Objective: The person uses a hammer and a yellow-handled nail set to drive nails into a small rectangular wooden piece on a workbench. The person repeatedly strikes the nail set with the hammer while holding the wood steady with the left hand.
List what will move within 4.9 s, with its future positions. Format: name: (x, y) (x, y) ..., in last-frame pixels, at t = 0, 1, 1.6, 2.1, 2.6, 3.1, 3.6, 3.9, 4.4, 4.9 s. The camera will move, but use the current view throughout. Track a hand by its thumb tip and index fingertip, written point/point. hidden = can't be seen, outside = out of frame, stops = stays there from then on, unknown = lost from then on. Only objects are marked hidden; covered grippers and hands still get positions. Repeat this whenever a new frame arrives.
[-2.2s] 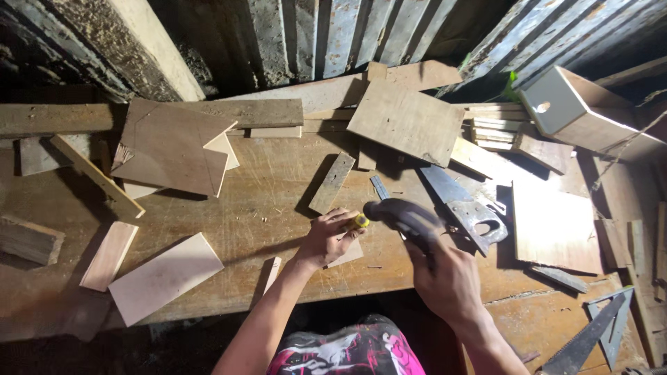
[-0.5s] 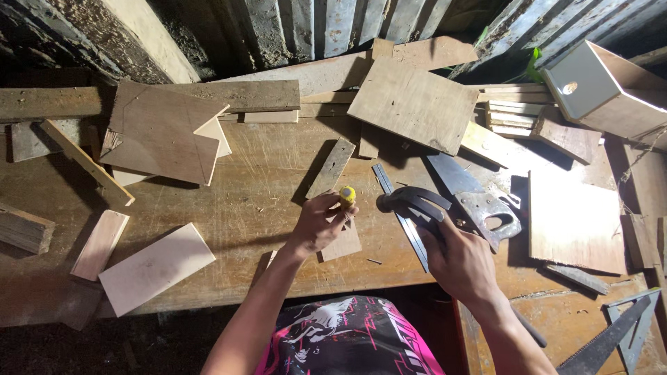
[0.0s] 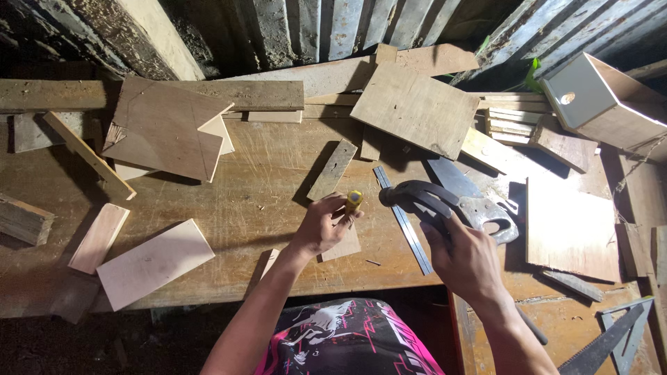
claw hammer: (427, 205) (422, 203) (409, 214) (458, 191) (445, 197) (404, 219) (444, 208) (420, 218) (453, 203) (442, 212)
yellow-handled chisel: (352, 202) (358, 214) (357, 215) (348, 199) (358, 208) (360, 222) (368, 219) (369, 225) (367, 214) (370, 217)
left hand: (358, 215)/(358, 209) (365, 225)/(361, 214) (362, 227)/(363, 212) (355, 209)/(353, 205) (365, 220)/(361, 212) (370, 228)/(368, 223) (374, 232)/(371, 214) (378, 235)/(376, 219) (374, 229)/(372, 218) (378, 229)/(375, 214)
right hand: (428, 227)/(432, 217) (421, 228)/(420, 212) (415, 234)/(419, 210) (457, 215)/(463, 212) (444, 222)/(449, 212) (421, 236)/(421, 221) (444, 229)/(445, 208) (432, 236)/(433, 228) (455, 228)/(456, 220) (434, 235)/(432, 220)

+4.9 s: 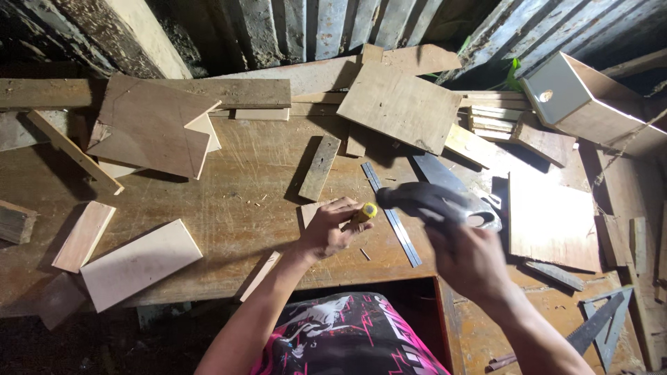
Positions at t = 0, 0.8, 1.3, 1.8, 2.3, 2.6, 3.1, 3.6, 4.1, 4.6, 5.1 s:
claw hammer: (436, 208) (422, 209) (394, 229) (392, 230) (392, 228) (393, 228) (393, 228) (393, 228) (393, 229) (392, 228) (383, 197)
yellow-handled chisel: (365, 214) (305, 196) (243, 220) (250, 229) (273, 249) (277, 253) (285, 253) (287, 252) (296, 254) (291, 246) (313, 245)
left hand: (372, 226)/(370, 211) (303, 189)/(303, 186) (215, 218)/(222, 220) (225, 229)/(229, 233) (267, 245)/(265, 243) (284, 250)/(279, 245) (295, 249)/(287, 244) (300, 247)/(291, 243) (309, 247)/(301, 245) (310, 232)/(304, 244) (328, 233)/(316, 245)
right hand: (427, 230)/(426, 217) (425, 231)/(430, 232) (389, 248)/(401, 249) (387, 245)/(403, 239) (388, 243)/(404, 239) (388, 242)/(403, 239) (387, 243)/(403, 240) (387, 243)/(404, 241) (387, 242)/(403, 239) (387, 242)/(401, 237) (387, 220)/(392, 212)

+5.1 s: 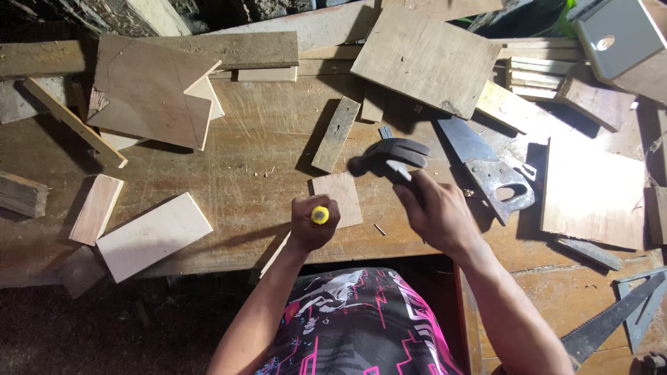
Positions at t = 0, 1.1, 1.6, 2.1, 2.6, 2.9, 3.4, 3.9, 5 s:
claw hammer: (396, 166) (375, 168) (365, 207) (368, 207) (368, 210) (369, 208) (370, 207) (366, 208) (386, 161)
yellow-handled chisel: (320, 216) (319, 203) (292, 199) (245, 213) (271, 207) (275, 202) (280, 196) (290, 195) (310, 194)
left hand: (336, 203)/(323, 215) (331, 199)/(326, 205) (310, 190)/(306, 200) (244, 207)/(243, 217) (284, 199)/(281, 209) (290, 198)/(284, 209) (297, 194)/(295, 203) (308, 189)/(303, 198) (324, 191)/(316, 198)
right hand: (400, 192)/(406, 182) (381, 199)/(386, 187) (371, 223)/(381, 220) (370, 223)/(380, 223) (370, 225)/(380, 224) (371, 224)/(381, 224) (371, 225)/(382, 224) (370, 226)/(380, 225) (364, 204)/(370, 187)

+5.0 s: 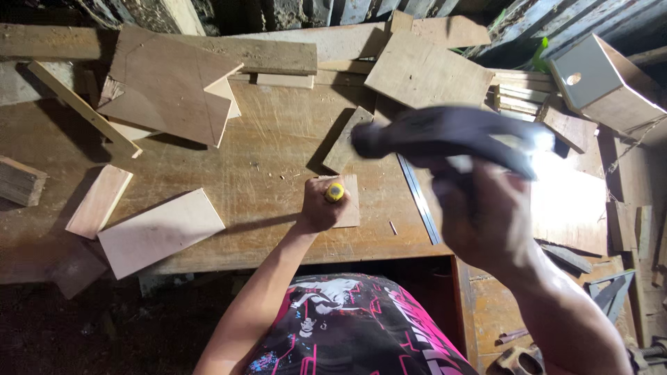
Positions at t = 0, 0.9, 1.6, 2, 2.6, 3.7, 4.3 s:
claw hammer: (453, 146) (364, 184) (367, 213) (368, 215) (369, 213) (385, 168) (427, 140)
yellow-handled chisel: (335, 193) (335, 192) (317, 190) (285, 198) (315, 181) (343, 184) (339, 179)
left hand: (348, 190)/(340, 196) (351, 188)/(348, 190) (334, 184)/(326, 197) (296, 189)/(293, 204) (333, 175)/(324, 190) (358, 178)/(350, 187) (353, 178)/(345, 189)
right hand: (434, 184)/(433, 170) (374, 202)/(386, 191) (370, 231)/(379, 230) (369, 231)/(379, 230) (371, 230)/(381, 230) (397, 189)/(406, 187) (431, 172)/(436, 169)

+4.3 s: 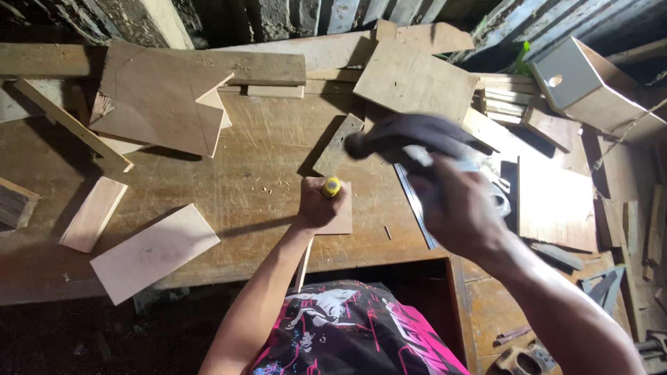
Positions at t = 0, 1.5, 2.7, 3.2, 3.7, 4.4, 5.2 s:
claw hammer: (415, 148) (319, 267) (354, 228) (353, 228) (353, 227) (372, 201) (398, 146)
yellow-handled chisel: (331, 187) (314, 176) (307, 187) (300, 185) (310, 187) (326, 182) (332, 185)
left hand: (346, 187)/(338, 197) (333, 175)/(326, 189) (324, 183)/(319, 197) (314, 179)/(307, 192) (327, 181)/(319, 195) (341, 177)/(330, 191) (347, 181)/(335, 193)
right hand: (420, 178)/(425, 175) (331, 274)/(333, 261) (357, 242)/(365, 239) (358, 242)/(366, 239) (358, 242)/(366, 239) (375, 218)/(377, 221) (402, 177)/(399, 171)

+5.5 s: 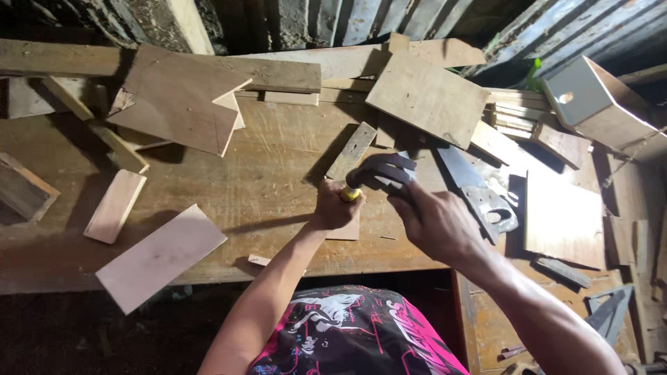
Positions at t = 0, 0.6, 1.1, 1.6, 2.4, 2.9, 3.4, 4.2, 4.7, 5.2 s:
claw hammer: (388, 177) (391, 179) (363, 228) (362, 231) (362, 230) (399, 193) (371, 184) (476, 122) (420, 156) (367, 229)
yellow-handled chisel: (350, 194) (341, 191) (310, 182) (286, 189) (311, 181) (334, 186) (343, 195) (342, 185) (333, 179) (293, 181)
left hand: (361, 190)/(353, 197) (355, 188)/(352, 192) (322, 166)/(321, 186) (291, 176)/(285, 189) (323, 167)/(320, 180) (349, 183)/(339, 195) (359, 191)/(356, 192) (355, 185)/(346, 194) (347, 179)/(340, 189) (295, 162)/(291, 178)
right hand: (399, 202)/(400, 195) (399, 204)/(405, 199) (367, 242)/(375, 243) (365, 248)/(374, 247) (365, 248)/(372, 245) (396, 212)/(398, 209) (381, 201)/(390, 198) (453, 157)/(451, 158) (414, 183)/(421, 178) (372, 246)/(381, 247)

